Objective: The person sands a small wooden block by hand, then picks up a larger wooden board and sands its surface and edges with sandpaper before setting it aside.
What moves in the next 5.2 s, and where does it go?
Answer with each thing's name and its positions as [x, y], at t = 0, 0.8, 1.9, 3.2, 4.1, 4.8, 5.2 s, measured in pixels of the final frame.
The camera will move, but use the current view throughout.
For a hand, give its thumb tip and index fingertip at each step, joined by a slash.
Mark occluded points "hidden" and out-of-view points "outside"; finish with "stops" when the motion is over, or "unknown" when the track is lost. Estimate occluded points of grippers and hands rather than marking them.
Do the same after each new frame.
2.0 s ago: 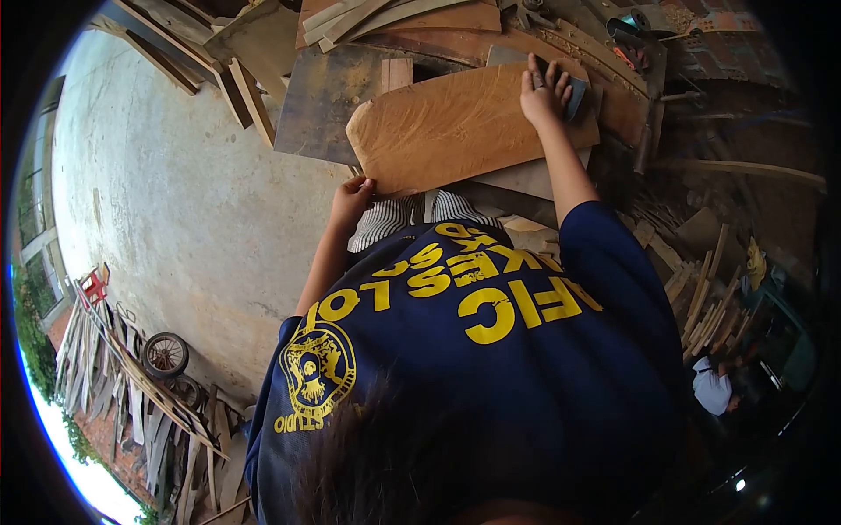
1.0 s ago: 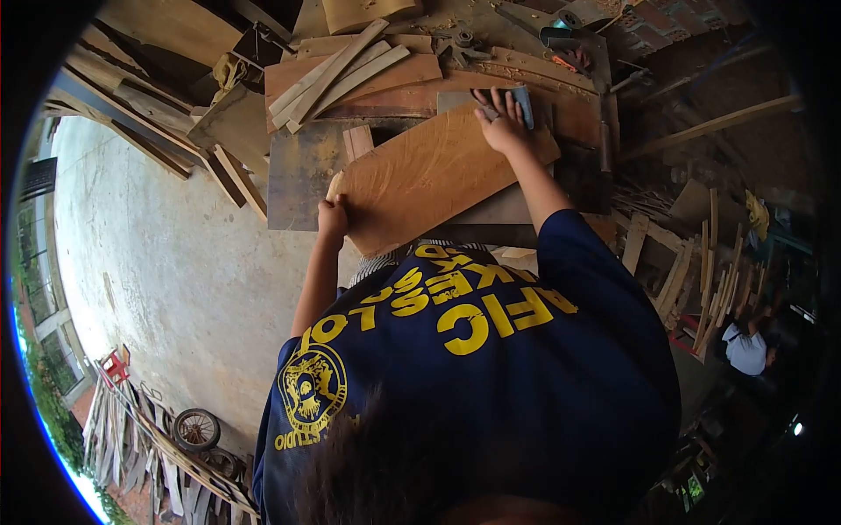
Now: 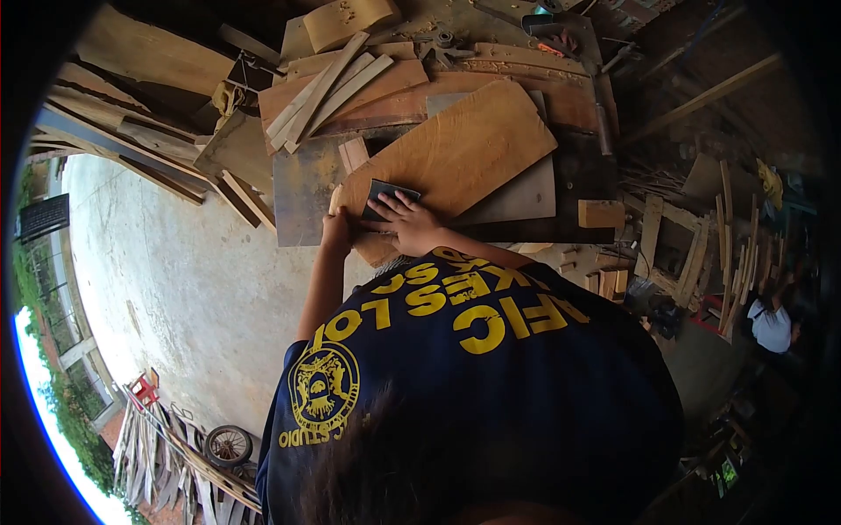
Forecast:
dark blue-grey sandpaper: [390, 203] [535, 134] [358, 178] hidden hidden [583, 175] [538, 206]
left hand: [339, 202]/[352, 208] [342, 206]/[342, 212] [305, 221]/[336, 202] [286, 153]/[301, 163] [343, 186]/[336, 169] [337, 187]/[341, 174] [385, 164]/[356, 143]
right hand: [384, 239]/[366, 223] [514, 146]/[513, 124] [352, 207]/[340, 196] [574, 178]/[554, 167] [589, 141]/[575, 141] [570, 176]/[579, 171] [510, 212]/[524, 187]

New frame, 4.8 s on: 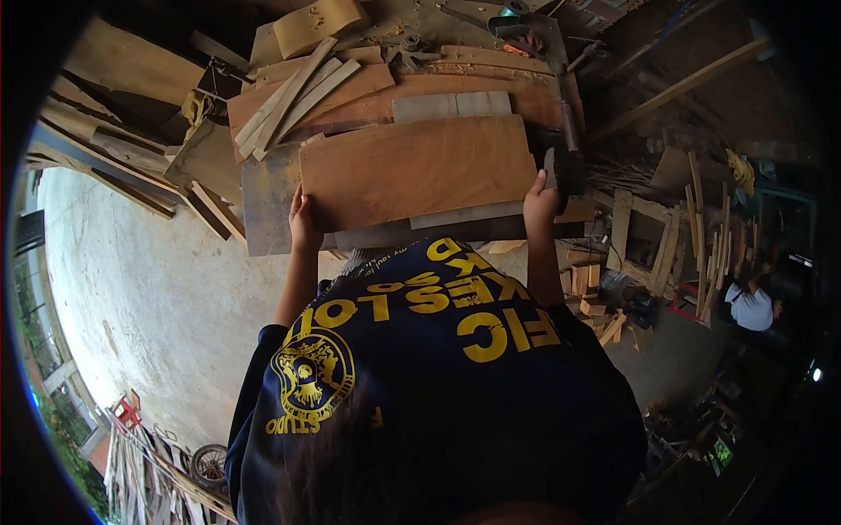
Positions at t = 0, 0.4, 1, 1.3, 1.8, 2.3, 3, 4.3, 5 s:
dark blue-grey sandpaper: [551, 171] [507, 203] [512, 147] [495, 163] [453, 190] [533, 146] [507, 136] [421, 145] [353, 200]
left hand: [306, 193]/[309, 180] [352, 169]/[323, 149] unknown
right hand: [538, 173]/[546, 168] [479, 211]/[492, 185] [476, 136]/[485, 112] [458, 161]/[462, 134] [431, 211]/[423, 185] [517, 137]/[527, 115] [466, 134]/[470, 112] [396, 171]/[383, 156] [357, 231]/[337, 227]

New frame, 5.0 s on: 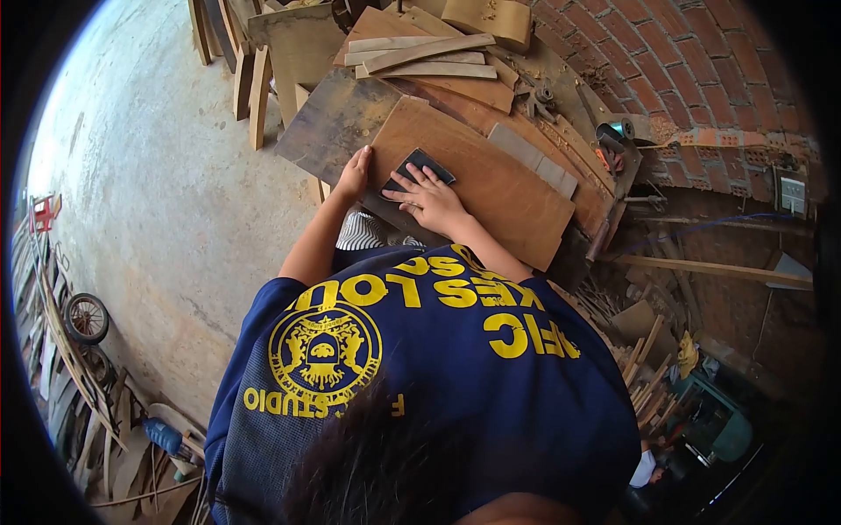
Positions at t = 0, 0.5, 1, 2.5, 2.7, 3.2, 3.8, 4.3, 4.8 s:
wide brown wooden board: [470, 181] [459, 174] [441, 167] [449, 165] [456, 168] [457, 160] [458, 177] [457, 172] [452, 159]
dark blue-grey sandpaper: [419, 177] [421, 150] [437, 117] [398, 82] [363, 124] [366, 130] [408, 83] [405, 91] [506, 179]
left hand: [363, 145]/[371, 145] [366, 148]/[374, 153] [367, 174]/[369, 145] [386, 178]/[383, 168] [388, 183]/[382, 170] [389, 183]/[380, 169] [394, 170]/[390, 174] [395, 168]/[390, 172] [390, 138]/[377, 109]
right hand: [403, 204]/[388, 188] [405, 178]/[390, 162] [409, 123]/[409, 106] [385, 110]/[369, 99] [364, 146]/[347, 140] [369, 154]/[353, 151] [406, 103]/[392, 98] [409, 115]/[391, 103] [476, 174]/[484, 151]

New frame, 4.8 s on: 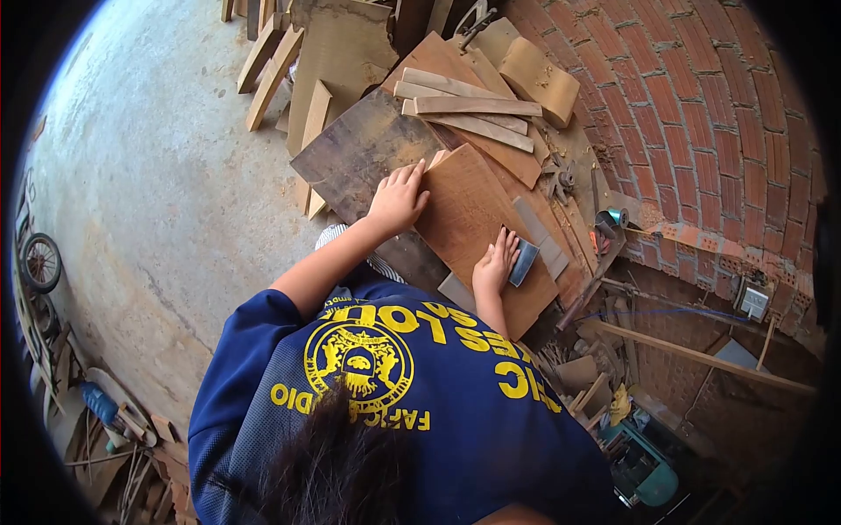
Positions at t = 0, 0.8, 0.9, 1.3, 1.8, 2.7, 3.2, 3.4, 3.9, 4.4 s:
wide brown wooden board: [482, 236] [483, 234] [483, 232] [477, 236] [480, 235] [481, 234] [488, 243] [491, 243] [495, 248] [498, 256]
dark blue-grey sandpaper: [518, 259] [514, 261] [512, 249] [475, 155] [434, 175] [492, 156] [473, 163] [485, 172] [528, 208] [517, 259]
left hand: [426, 196]/[421, 161] [471, 245]/[491, 208] [454, 262]/[479, 229] [445, 246]/[470, 240] [443, 250]/[463, 242] [447, 253]/[464, 236] [440, 244]/[452, 231] [420, 250]/[439, 243] [408, 218]/[418, 217] [432, 219]/[431, 215]
right hand: [491, 246]/[505, 227] [491, 246]/[504, 230] [492, 232]/[502, 217] [458, 168]/[449, 155] [424, 198]/[409, 186] [480, 174]/[465, 153] [452, 174]/[449, 150] [469, 185]/[467, 164] [505, 203]/[512, 191] [499, 243]/[523, 242]

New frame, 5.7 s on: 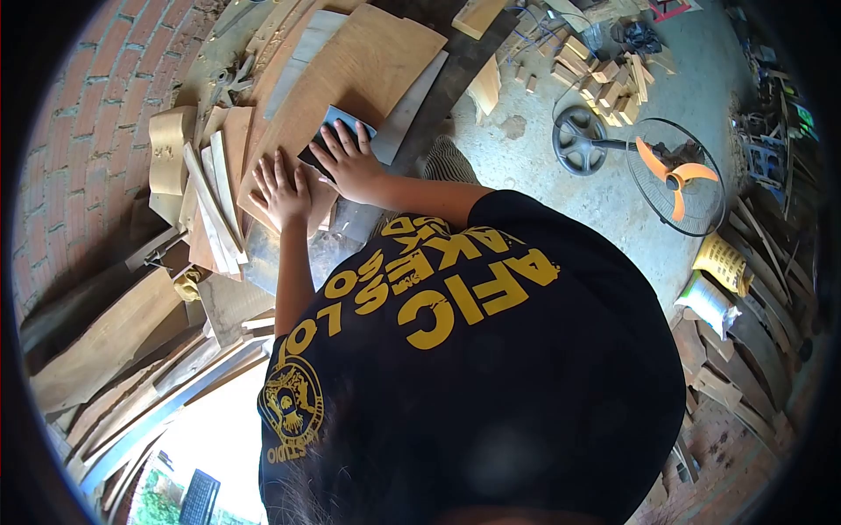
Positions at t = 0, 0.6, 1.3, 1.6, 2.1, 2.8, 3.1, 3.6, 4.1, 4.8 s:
dark blue-grey sandpaper: [338, 142] [347, 131] [356, 98] [366, 50] [370, 67] [351, 100] [401, 60] [381, 18] [381, 48] [362, 41]
left hand: [298, 168]/[275, 151] [296, 146]/[266, 144] [295, 152]/[266, 145] [290, 161]/[269, 147] [283, 164]/[266, 150] [285, 168]/[268, 154] [282, 166]/[268, 152] [302, 135]/[273, 126] [300, 138]/[273, 127] unknown
right hand: [324, 175]/[315, 143] [335, 169]/[320, 148] [368, 133]/[346, 121] [360, 83]/[344, 65] [371, 103]/[350, 85] [354, 135]/[333, 114] [384, 83]/[378, 52] [349, 39]/[352, 12] [359, 80]/[346, 56] [341, 74]/[331, 48]

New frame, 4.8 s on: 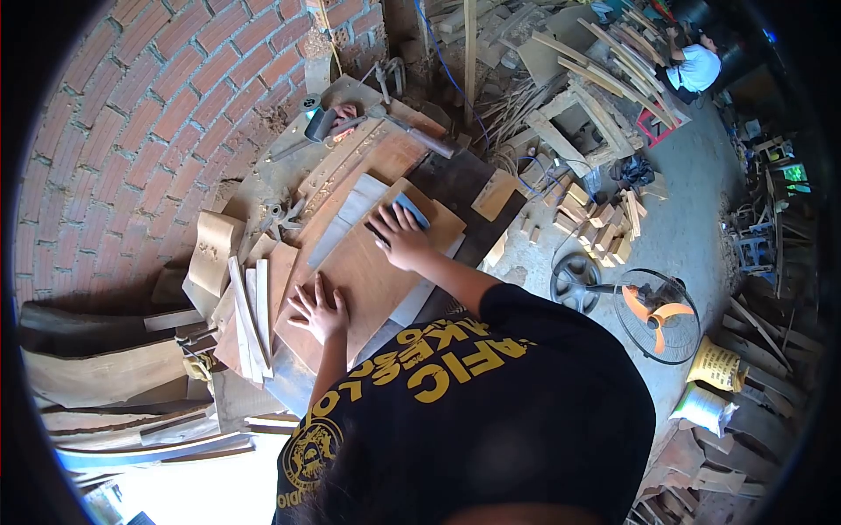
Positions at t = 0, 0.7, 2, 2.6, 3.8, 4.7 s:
wide brown wooden board: hidden hidden [368, 276] [362, 274] [364, 273] [347, 298]
dark blue-grey sandpaper: [398, 219] [409, 206] [409, 202] [417, 179] [363, 264] [431, 231]
right hand: [378, 246]/[373, 221] [388, 229]/[383, 204] [387, 223]/[384, 200] [395, 194]/[396, 172] [356, 302]/[340, 286] [421, 255]/[405, 236]

